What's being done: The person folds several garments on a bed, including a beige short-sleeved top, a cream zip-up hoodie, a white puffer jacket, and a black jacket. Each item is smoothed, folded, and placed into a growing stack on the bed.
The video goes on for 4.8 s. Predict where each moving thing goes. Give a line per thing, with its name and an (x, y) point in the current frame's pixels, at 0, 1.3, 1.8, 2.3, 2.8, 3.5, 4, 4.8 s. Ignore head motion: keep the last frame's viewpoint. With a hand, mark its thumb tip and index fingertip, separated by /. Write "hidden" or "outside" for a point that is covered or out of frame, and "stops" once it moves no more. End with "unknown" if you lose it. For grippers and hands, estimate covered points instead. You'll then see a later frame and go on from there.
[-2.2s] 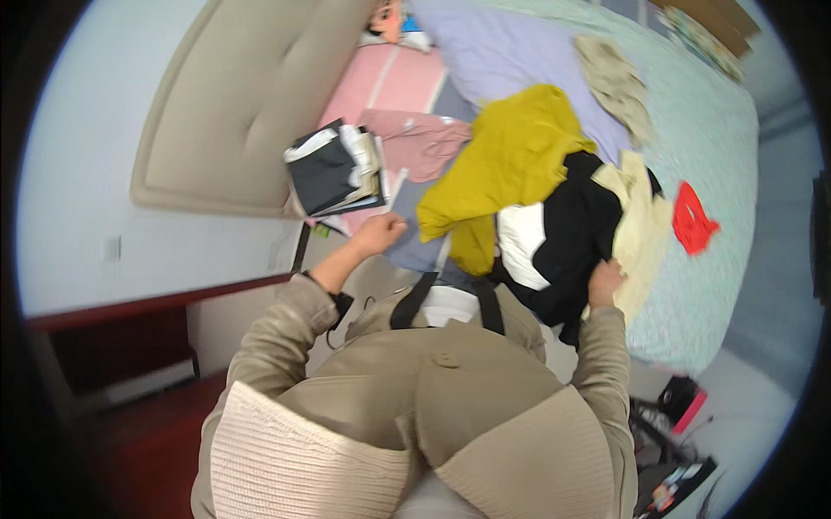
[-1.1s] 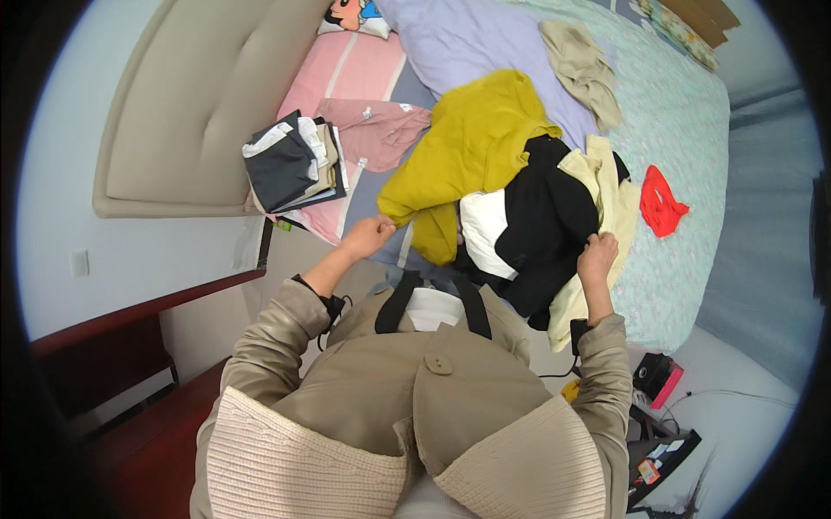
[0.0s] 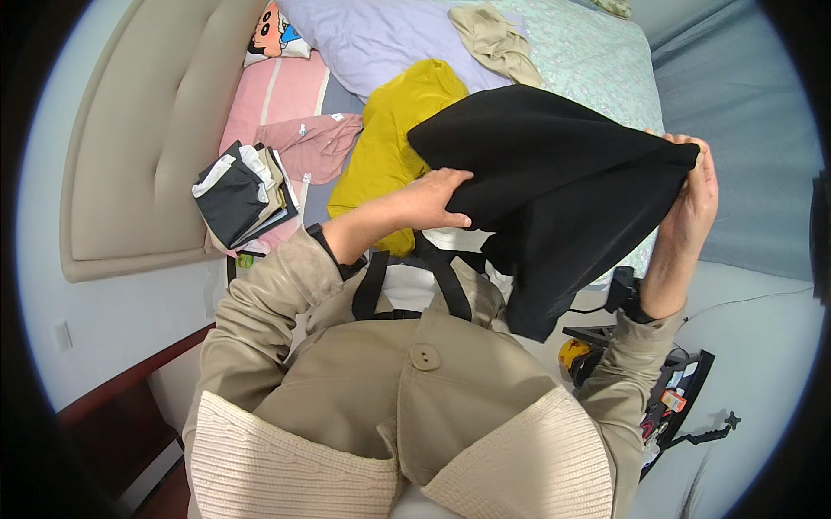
black garment: (552, 182) (581, 182) stops
beige vest top: (497, 44) (497, 44) (497, 44) (488, 51) (474, 91) (405, 142) (299, 138) (486, 267)
left hand: (463, 223)/(466, 175) (421, 185)/(410, 157) (432, 157)/(414, 130) (432, 165)/(413, 142) (427, 159)/(417, 133) (427, 131)/(438, 130) (324, 74)/(340, 78) (406, 187)/(403, 167)
right hand: (695, 155)/(682, 147) (473, 201)/(470, 190) (507, 94)/(511, 90) (499, 84)/(499, 89) (481, 181)/(480, 179) (429, 211)/(421, 190) (389, 199)/(396, 169) (590, 146)/(580, 122)

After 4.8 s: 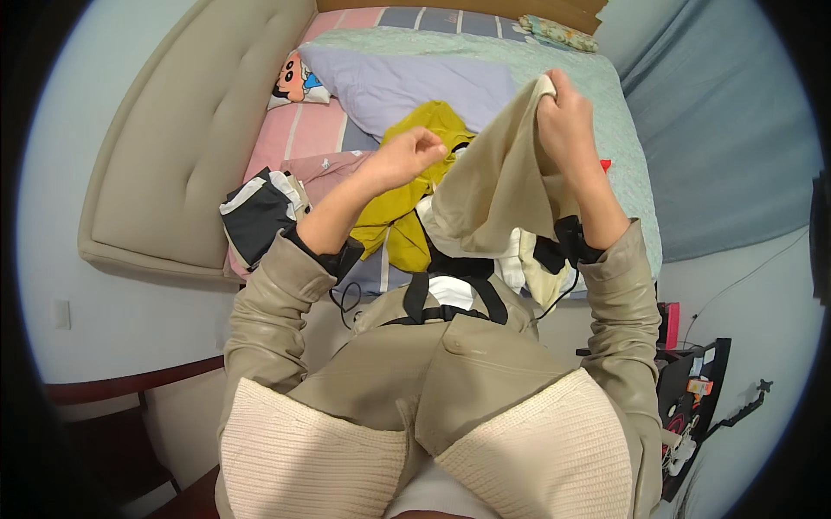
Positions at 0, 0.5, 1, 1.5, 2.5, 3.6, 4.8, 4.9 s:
beige vest top: (504, 182) (526, 174) (491, 165) (455, 187) (512, 192) (495, 174) (472, 190) (465, 196)
left hand: (440, 149)/(434, 144) (496, 216)/(497, 185) (422, 92)/(417, 96) (512, 102)/(501, 96) (459, 204)/(456, 226) (385, 154)/(386, 148) (414, 164)/(404, 169) (402, 199)/(393, 204)
right hand: (548, 89)/(541, 82) (589, 101)/(584, 83) (585, 133)/(575, 126) (500, 139)/(504, 113) (579, 140)/(566, 133) (604, 172)/(601, 168) (525, 157)/(532, 149) (507, 181)/(510, 176)

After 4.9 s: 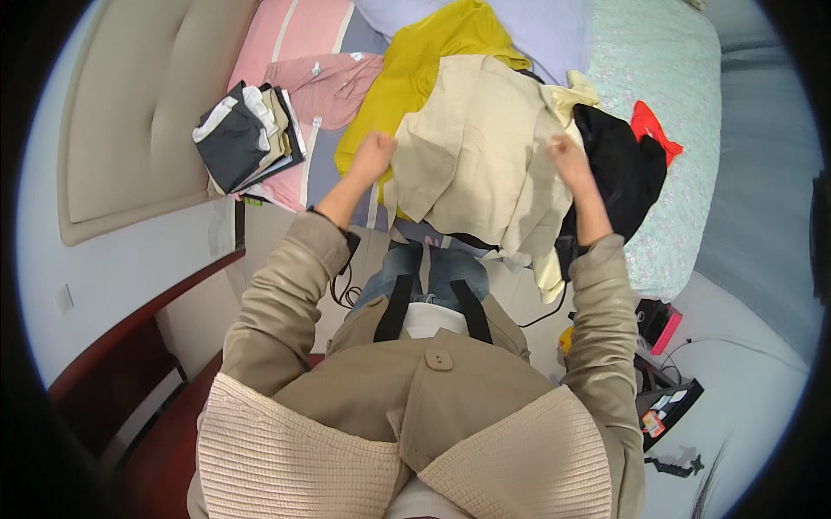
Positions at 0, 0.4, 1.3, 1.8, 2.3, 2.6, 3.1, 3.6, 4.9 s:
beige vest top: (483, 149) (483, 144) (484, 150) (484, 153) (486, 154) (491, 169) stops
left hand: (394, 141)/(384, 143) (404, 221)/(398, 222) (419, 186)/(415, 191) (411, 211)/(407, 223) (403, 198)/(394, 195) (428, 190)/(427, 189) (472, 212)/(471, 210) (488, 211)/(483, 207) (502, 211)/(504, 214)
right hand: (546, 146)/(553, 138) (454, 183)/(457, 185) (493, 185)/(492, 193) (482, 196)/(490, 207) (537, 175)/(536, 180) (553, 216)/(564, 215) (545, 213)/(551, 215) (530, 213)/(537, 207) (587, 185)/(595, 185)

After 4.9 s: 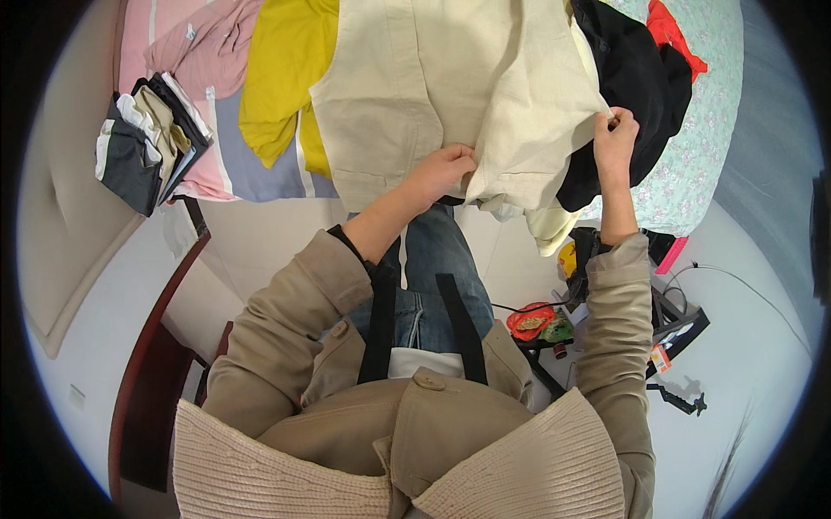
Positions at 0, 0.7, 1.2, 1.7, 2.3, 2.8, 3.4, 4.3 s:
beige vest top: (454, 97) (455, 104) (459, 114) (442, 106) (369, 101) (369, 99) (376, 103) (437, 94)
left hand: (475, 164)/(479, 163) (449, 187)/(434, 195) (495, 240)/(487, 210) (518, 236)/(522, 221) (385, 211)/(394, 184) (327, 146)/(329, 146) (324, 104)/(339, 98) (387, 181)/(382, 159)
right hand: (599, 113)/(608, 112) (549, 169)/(562, 160) (568, 218)/(565, 205) (561, 119)/(581, 116) (327, 103)/(351, 73) (393, 107)/(401, 89) (419, 98)/(433, 91) (504, 162)/(508, 158)

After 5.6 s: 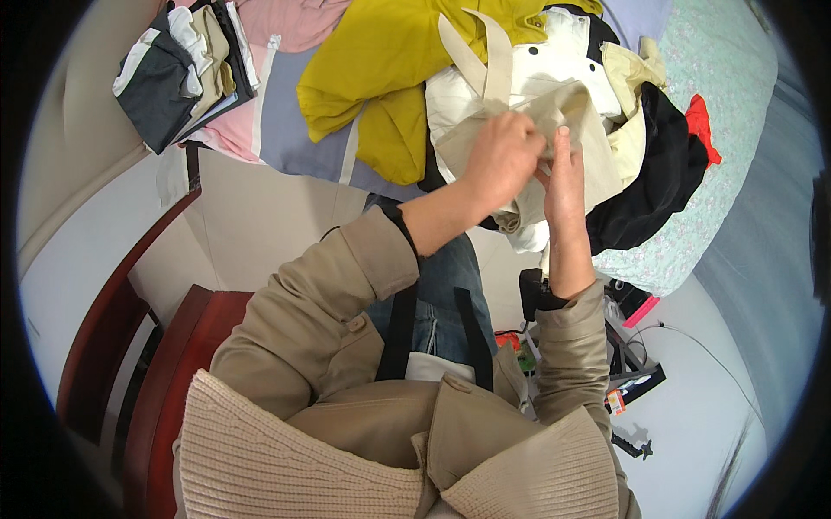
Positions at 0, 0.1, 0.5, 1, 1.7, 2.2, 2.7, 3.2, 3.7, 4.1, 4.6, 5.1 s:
beige vest top: (539, 143) (536, 140) (555, 164) (570, 176) (569, 191) (556, 198) (576, 200) (545, 160) (543, 151) (535, 179) (413, 145) (111, 126)
left hand: (533, 156)/(533, 148) (541, 179)/(545, 169) (495, 76)/(480, 83) (540, 179)/(546, 171) (551, 201)/(559, 182) (468, 71)/(457, 73) (521, 130)/(521, 121) (482, 120)/(484, 130) (501, 135)/(473, 106) (494, 144)/(478, 132) (329, 141)/(326, 122) (108, 166)/(112, 152)
right hand: (558, 129)/(546, 130) (559, 134)/(553, 134) (604, 195)/(604, 181) (624, 223)/(626, 207) (633, 262)/(639, 245) (633, 301)/(638, 282) (636, 295)/(640, 276) (568, 204)/(569, 187) (548, 207)/(555, 211) (565, 231)/(557, 213) (512, 181)/(505, 146) (149, 87)/(157, 77)

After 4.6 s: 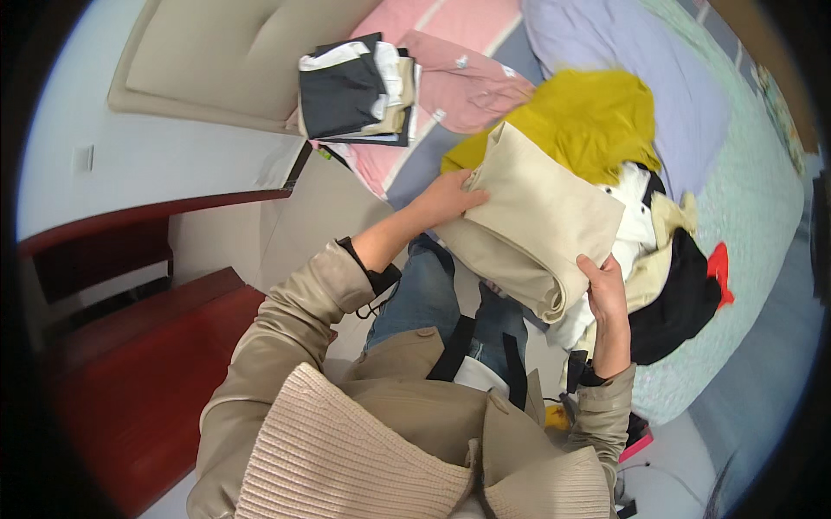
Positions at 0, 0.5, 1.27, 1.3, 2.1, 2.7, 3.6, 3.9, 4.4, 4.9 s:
beige vest top: (535, 218) (329, 89) (342, 86) (343, 84) (331, 78) stops
cream zip-up hoodie: (652, 259) (652, 259) (652, 259) (652, 259) (652, 259) (660, 250) (604, 387) (560, 361) (561, 275) (506, 353)
left hand: (484, 197)/(480, 187) (296, 112)/(300, 106) (347, 104)/(338, 84) (347, 104)/(338, 85) (416, 171)/(422, 158) (413, 207)/(412, 197) (501, 242)/(523, 174) (497, 186)/(520, 175) (479, 23)/(501, 37) (684, 461)/(709, 394)
right hand: (580, 257)/(579, 239) (388, 91)/(391, 89) (455, 170)/(465, 172) (466, 182)/(474, 184) (600, 284)/(611, 291) (649, 272)/(656, 272) (679, 427)/(685, 432) (653, 462)/(649, 474) (714, 388)/(727, 362) (610, 275)/(673, 247)

